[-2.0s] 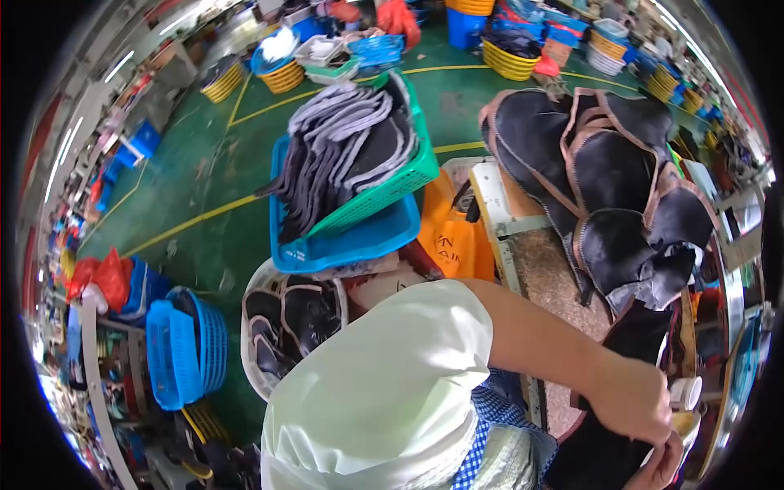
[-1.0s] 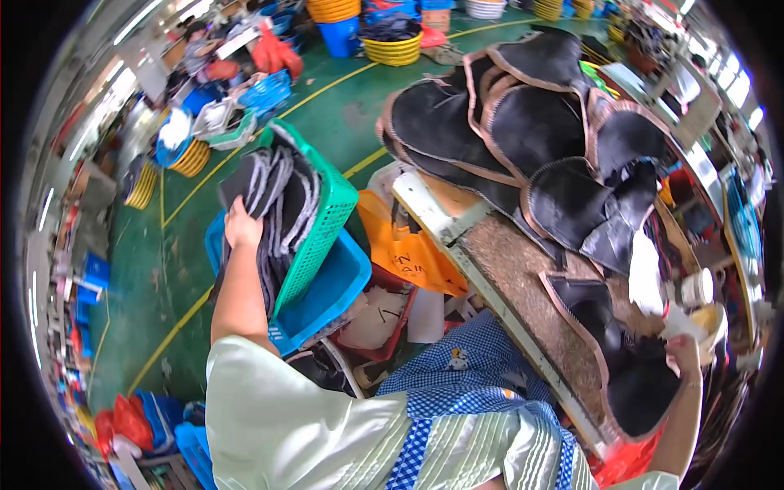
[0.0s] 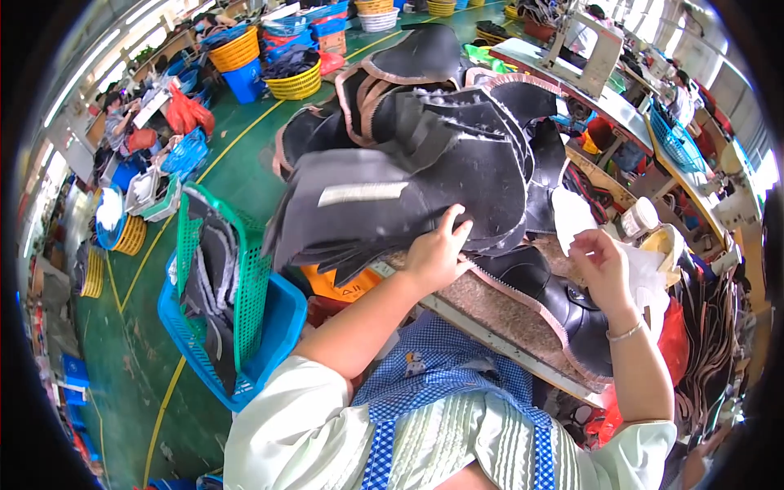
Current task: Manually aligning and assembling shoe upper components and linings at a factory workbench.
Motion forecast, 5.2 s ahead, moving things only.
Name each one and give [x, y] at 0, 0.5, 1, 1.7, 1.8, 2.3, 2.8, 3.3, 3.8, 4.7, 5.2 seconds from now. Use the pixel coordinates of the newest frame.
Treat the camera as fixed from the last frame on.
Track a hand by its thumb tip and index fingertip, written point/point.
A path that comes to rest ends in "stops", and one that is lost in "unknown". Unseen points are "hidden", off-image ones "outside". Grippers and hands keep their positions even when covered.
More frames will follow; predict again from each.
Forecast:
black shoe upper with pink trim: [557, 300] [557, 300] [557, 300] [554, 304] [557, 317] [539, 356] [567, 362] [563, 355] [564, 351] [586, 353] [587, 348]
stack of dark fur-backed linings: [423, 184] [442, 167] [486, 222] [478, 152] stops
single dark fur-backed lining: [410, 202] [420, 187] [498, 145] [458, 205] [453, 202] [574, 264] [599, 292] [607, 288] [611, 282] [642, 291] [621, 290]
left hand: [467, 263]/[466, 226] [411, 200]/[418, 187] [495, 211]/[512, 172] [378, 203]/[343, 183] [381, 201]/[348, 179] [543, 232]/[546, 231] [547, 268]/[548, 248] [555, 300]/[543, 285] [545, 295]/[525, 289] [553, 309]/[576, 294] [547, 307]/[565, 293]
right hand: [573, 253]/[577, 241] [444, 289]/[428, 262] [437, 274]/[431, 257] [557, 305]/[564, 292] [562, 319]/[567, 308] [573, 354]/[578, 339] [582, 336]/[593, 325] [576, 328]/[588, 322] [574, 332]/[594, 325] [585, 343]/[602, 305] [594, 356]/[598, 321]

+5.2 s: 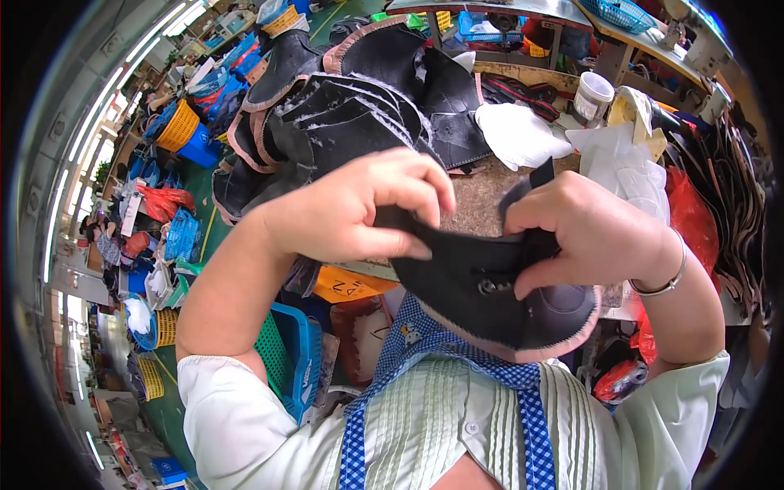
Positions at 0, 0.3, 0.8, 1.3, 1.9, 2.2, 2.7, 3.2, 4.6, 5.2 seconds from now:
black shoe upper with pink trim: [490, 288] [488, 280] [491, 287] [490, 292] [506, 289] [491, 316] [489, 322] [500, 339] [492, 342] [536, 204]
single dark fur-backed lining: [527, 196] [494, 222] [496, 220] [488, 197] [491, 195] [500, 203] [505, 225] [514, 231] [468, 214] [499, 171]
left hand: [417, 256]/[427, 234] [447, 237]/[469, 215] [467, 261]/[471, 225] [424, 239]/[455, 216] [450, 245]/[451, 213] [464, 242]/[464, 220] [478, 257]/[495, 227] [493, 255]/[506, 227] [467, 219]/[456, 190] [422, 210]/[439, 178]
right hand: [531, 289]/[520, 244] [506, 271]/[498, 222] [520, 252]/[502, 182] [545, 218]/[567, 204] [542, 187]/[566, 180] [550, 203]/[572, 199] [539, 237]/[573, 239] [528, 259]/[549, 199] [501, 269]/[478, 205] [609, 169]/[598, 157]

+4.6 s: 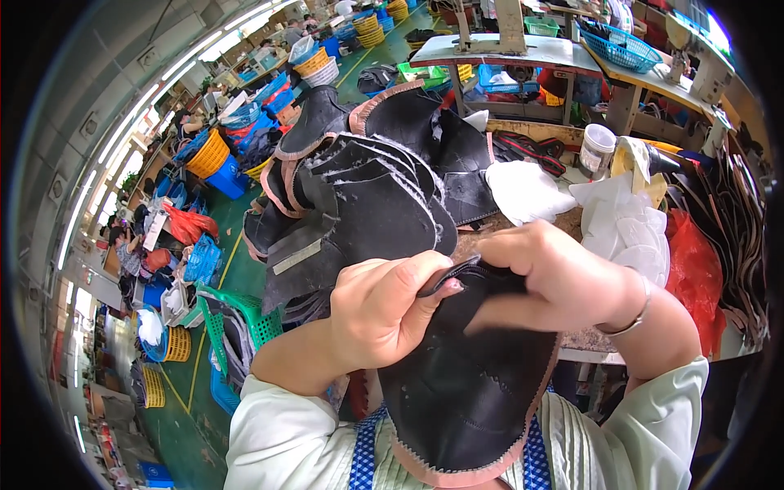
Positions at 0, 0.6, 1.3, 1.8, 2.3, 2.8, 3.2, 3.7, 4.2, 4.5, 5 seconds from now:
black shoe upper with pink trim: [468, 374] [510, 267] [512, 337] [520, 277] [500, 334] [501, 340] [485, 340] [502, 354] [512, 327] [498, 354] [513, 344]
single dark fur-backed lining: [453, 272] [489, 234] [518, 299] [526, 312] [509, 306] [505, 309] [501, 310] [493, 311] [530, 308] [531, 308] [545, 254]
left hand: [450, 277]/[441, 254] [425, 266]/[439, 240] [498, 302]/[501, 269] [505, 315]/[506, 309] [490, 306]/[479, 284] [484, 314]/[461, 299] [470, 314]/[449, 299] [460, 365]/[472, 320] [456, 332]/[462, 324] [449, 335]/[511, 290] [514, 306]/[519, 302]
right hand: [482, 316]/[464, 265] [592, 225]/[579, 217] [571, 336]/[583, 314] [582, 316]/[607, 296] [573, 320]/[575, 310] [570, 307]/[584, 276] [539, 318]/[528, 293] [515, 303]/[540, 259] [560, 354]/[568, 315] [577, 312]/[569, 297] [584, 279]/[574, 267]

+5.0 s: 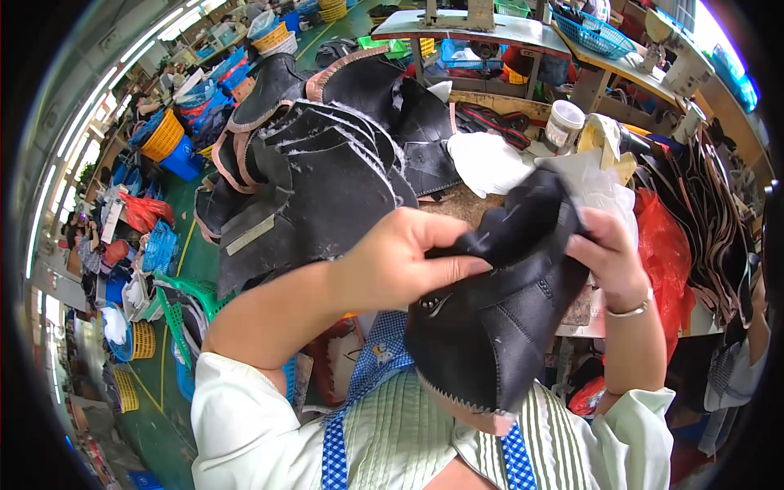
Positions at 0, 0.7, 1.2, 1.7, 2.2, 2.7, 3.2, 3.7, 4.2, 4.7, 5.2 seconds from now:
black shoe upper with pink trim: [490, 318] [515, 295] [521, 225] [669, 203] [660, 212] [659, 208] [650, 208] stops
single dark fur-backed lining: [514, 220] [483, 186] [461, 195] hidden hidden hidden hidden hidden hidden hidden hidden
yellowish plastic container: [604, 141] [604, 141] [604, 141] [604, 141] [604, 141] [604, 141] [597, 131] [711, 265] [531, 454] hidden hidden
left hand: [483, 277]/[488, 273] [463, 238]/[423, 245] [485, 240]/[469, 207] [470, 255]/[459, 195] [641, 334]/[661, 257] [490, 285]/[588, 235] [394, 269]/[404, 252] [446, 309]/[452, 297] [543, 303]/[557, 292] [536, 298]/[552, 283] [542, 314]/[558, 296]
right hand: [556, 248]/[545, 236] [558, 206]/[541, 198] [555, 212]/[546, 195] [718, 268]/[709, 247] [649, 244]/[638, 232] [642, 216]/[648, 224] [611, 137]/[624, 151] [750, 287]/[749, 280] [534, 459]/[534, 467] [520, 397]/[513, 401] [519, 375]/[522, 378]

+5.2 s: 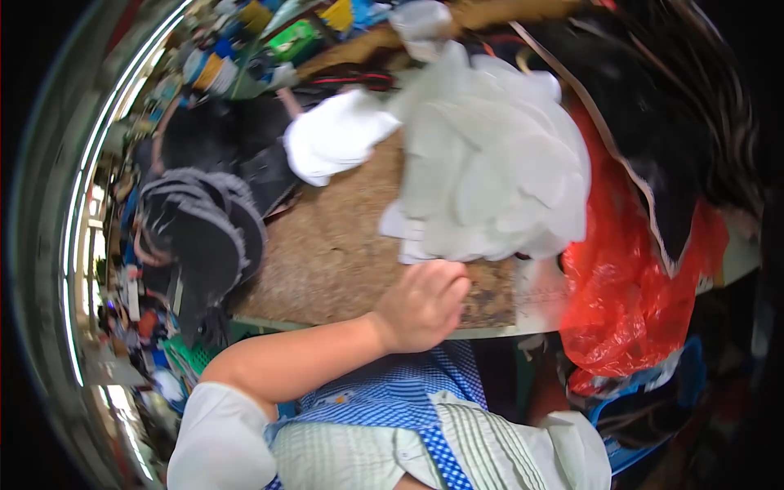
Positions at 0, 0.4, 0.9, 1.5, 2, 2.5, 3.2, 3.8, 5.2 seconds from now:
black shoe upper with pink trim: [184, 129] [184, 129] [187, 140] [148, 110] [323, 267] [341, 264] [309, 269] [280, 272] [304, 286]
white notched heel stiffener: hidden hidden hidden hidden hidden [559, 162] [567, 164] [360, 280] [366, 291]
left hand: [451, 308]/[464, 282] [341, 336]/[336, 324] [150, 210]/[127, 199] [72, 169]/[75, 156] [265, 329]/[265, 316] [327, 325]/[319, 300] [333, 330]/[328, 300] [327, 290]/[321, 275] [358, 316]/[357, 310]
right hand: [525, 336]/[530, 338] [553, 384]/[565, 373] [276, 312]/[241, 287] [251, 286]/[217, 253] [369, 283]/[364, 229] [556, 186]/[574, 131] [605, 199]/[612, 192] [383, 273]/[390, 258] [378, 318]/[366, 311]

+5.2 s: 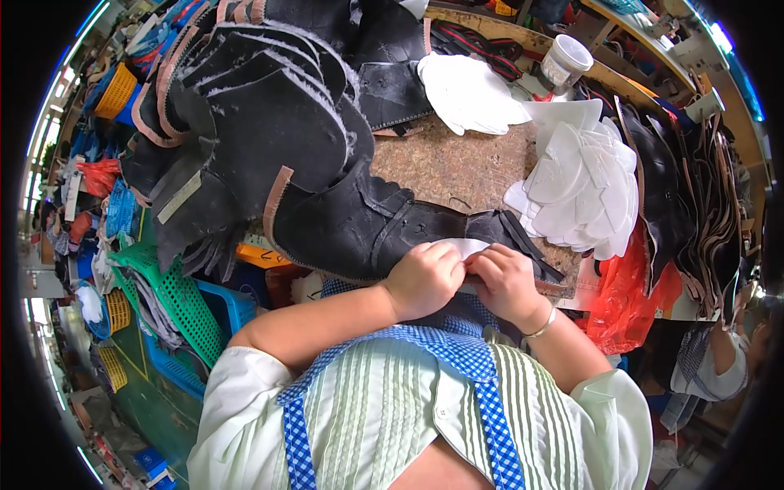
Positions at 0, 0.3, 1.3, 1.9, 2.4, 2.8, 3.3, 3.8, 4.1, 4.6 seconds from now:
black shoe upper with pink trim: [392, 227] [386, 228] [401, 231] [478, 180] [487, 185] [481, 204] [484, 204] [484, 198] [466, 250] [484, 278]
white notched heel stiffener: [466, 249] [482, 262] [467, 254] [553, 185] [549, 190] [549, 190] [549, 190] [528, 157] hidden hidden
white curved toe stiffener: hidden hidden [461, 92] [685, 85] [470, 242] [427, 258] [414, 247] hidden hidden hidden
left hand: [455, 272]/[454, 265] [447, 276]/[451, 267] [421, 283]/[435, 251] [525, 258]/[513, 188] [430, 293]/[426, 233] [399, 244]/[393, 233] [395, 235]/[372, 180] [475, 315]/[487, 286] [476, 208]/[483, 100] [513, 210]/[519, 173]
right hand: [475, 276]/[473, 268] [493, 243]/[498, 223] [485, 107]/[489, 108] [694, 141]/[692, 116] [520, 223]/[522, 223] [461, 268]/[472, 263] [439, 297]/[426, 272] [459, 197]/[461, 170] [534, 193]/[520, 143] [559, 185]/[568, 152]

